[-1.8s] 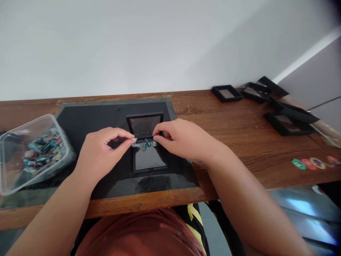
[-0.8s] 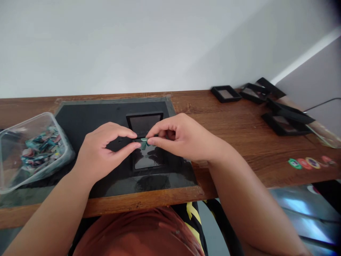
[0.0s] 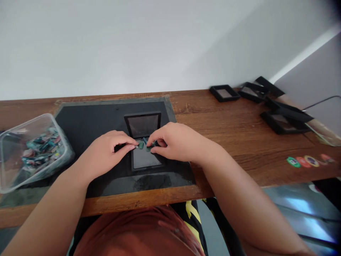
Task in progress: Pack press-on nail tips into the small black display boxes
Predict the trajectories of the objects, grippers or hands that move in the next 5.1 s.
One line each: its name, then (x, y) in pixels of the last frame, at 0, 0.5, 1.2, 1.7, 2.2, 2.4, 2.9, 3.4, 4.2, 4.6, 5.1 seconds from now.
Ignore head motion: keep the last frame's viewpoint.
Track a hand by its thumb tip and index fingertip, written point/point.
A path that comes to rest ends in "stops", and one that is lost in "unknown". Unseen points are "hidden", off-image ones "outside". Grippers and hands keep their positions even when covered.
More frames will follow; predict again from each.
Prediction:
dark green nail tip: (150, 147) hidden hidden (158, 142) (158, 142) (157, 143) (156, 146) (155, 146) hidden hidden hidden
left hand: (135, 145)/(138, 146) (134, 144)/(138, 145) (144, 154)/(142, 145) (143, 154)/(137, 153) (141, 148)/(133, 153) (141, 148)/(134, 152) (138, 151)/(136, 144) (140, 151)/(139, 146) (141, 148)/(138, 144) (139, 148)/(136, 141) (137, 146)/(133, 141)
right hand: (155, 149)/(149, 149) (157, 148)/(157, 152) (163, 144)/(162, 148) (165, 142)/(159, 144) (165, 142)/(157, 145) (164, 144)/(157, 147) (161, 144)/(157, 147) (159, 144)/(156, 146) (160, 144)/(158, 146) (163, 142)/(160, 139) (159, 144)/(158, 142)

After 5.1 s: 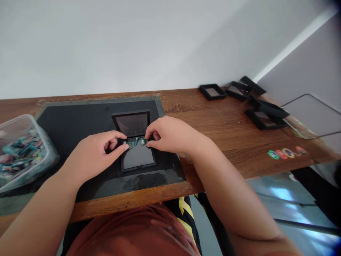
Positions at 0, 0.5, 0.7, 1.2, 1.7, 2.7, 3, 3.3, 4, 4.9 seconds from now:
right hand: (150, 144)/(148, 142) (156, 145)/(152, 148) (156, 148)/(151, 146) (153, 147)/(150, 146) (155, 142)/(147, 146) (151, 144)/(144, 140) (150, 143)/(142, 139) stops

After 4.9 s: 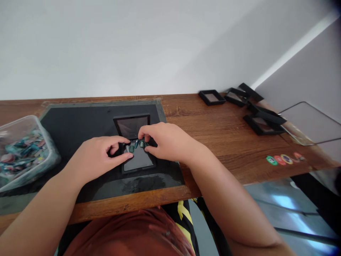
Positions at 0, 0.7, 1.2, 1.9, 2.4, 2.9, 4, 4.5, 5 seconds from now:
left hand: (131, 153)/(126, 146) (130, 150)/(125, 144) (129, 150)/(125, 145) (129, 150)/(125, 146) (117, 139)/(116, 139) (108, 158)/(109, 147) (103, 167)/(104, 165) (102, 160)/(110, 146) (116, 152)/(118, 147)
right hand: (150, 146)/(141, 141) (150, 147)/(141, 141) (146, 147)/(139, 139) (141, 146)/(132, 139) (135, 147)/(130, 137) (137, 148)/(130, 137) (138, 144)/(135, 134) (133, 149)/(129, 140) (123, 165)/(112, 145)

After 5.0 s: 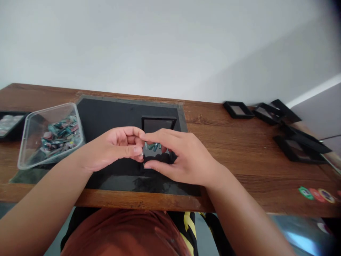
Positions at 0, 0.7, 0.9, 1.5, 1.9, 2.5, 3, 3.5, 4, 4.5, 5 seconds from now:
pinkish silver nail tip: hidden (151, 164) (158, 177) stops
left hand: (145, 149)/(145, 144) (149, 157)/(148, 145) (148, 159)/(150, 147) (149, 156)/(151, 149) (147, 154)/(148, 148) (145, 156)/(146, 147) (146, 159)/(148, 151) (145, 157)/(147, 150) (145, 154)/(146, 143) (149, 150)/(150, 138) (149, 151)/(152, 129)
right hand: (148, 163)/(141, 142) (148, 158)/(142, 153) (151, 155)/(144, 153) (152, 153)/(146, 152) (151, 158)/(144, 151) (148, 157)/(142, 154) (148, 160)/(143, 157) (148, 159)/(144, 154) (149, 152)/(141, 153) (152, 147)/(144, 156) (155, 149)/(139, 150)

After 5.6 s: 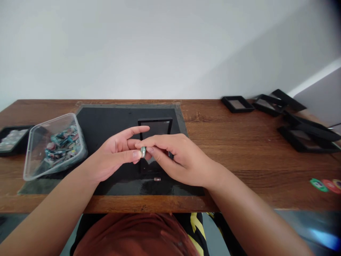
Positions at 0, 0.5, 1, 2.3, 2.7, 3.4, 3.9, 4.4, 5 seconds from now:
shiny green oval nail tip: (143, 151) (143, 154) (142, 154) (143, 157) (142, 163) (134, 176) (138, 167) (142, 156) (143, 159)
left hand: (144, 153)/(150, 128) (143, 156)/(151, 132) (143, 157)/(152, 133) (142, 160)/(150, 144) (140, 167)/(152, 145) (137, 184)/(150, 147) (140, 169)/(152, 147) (146, 157)/(150, 146) (141, 160)/(145, 157)
right hand: (150, 149)/(134, 155) (148, 153)/(136, 158) (150, 151)/(135, 155) (141, 167)/(140, 154) (141, 174)/(139, 162) (138, 188)/(133, 179) (139, 174)/(137, 167) (146, 160)/(143, 155) (144, 167)/(145, 160)

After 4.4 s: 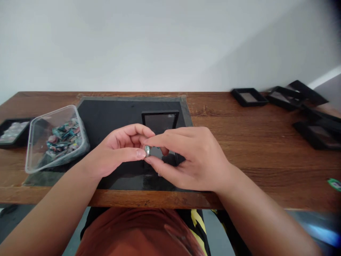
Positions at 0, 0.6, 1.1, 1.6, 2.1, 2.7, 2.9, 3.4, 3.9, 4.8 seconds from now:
shiny green oval nail tip: (147, 151) (148, 156) (148, 153) (148, 153) (151, 146) (150, 156) stops
left hand: (150, 152)/(155, 140) (146, 156)/(150, 152) (149, 153)/(145, 160) (148, 153)/(145, 160) (132, 124)/(145, 138) (127, 110)/(136, 131) (131, 115)/(139, 134) (137, 118)/(143, 140) (139, 119)/(144, 139) (153, 136)/(151, 149)
right hand: (150, 155)/(147, 150) (149, 162)/(149, 155) (151, 159)/(148, 156) (154, 157)/(143, 150) (152, 152)/(147, 142) (154, 158)/(149, 155) (156, 158)/(151, 155) (156, 162)/(149, 157) (168, 175)/(157, 177) (180, 176)/(180, 184)

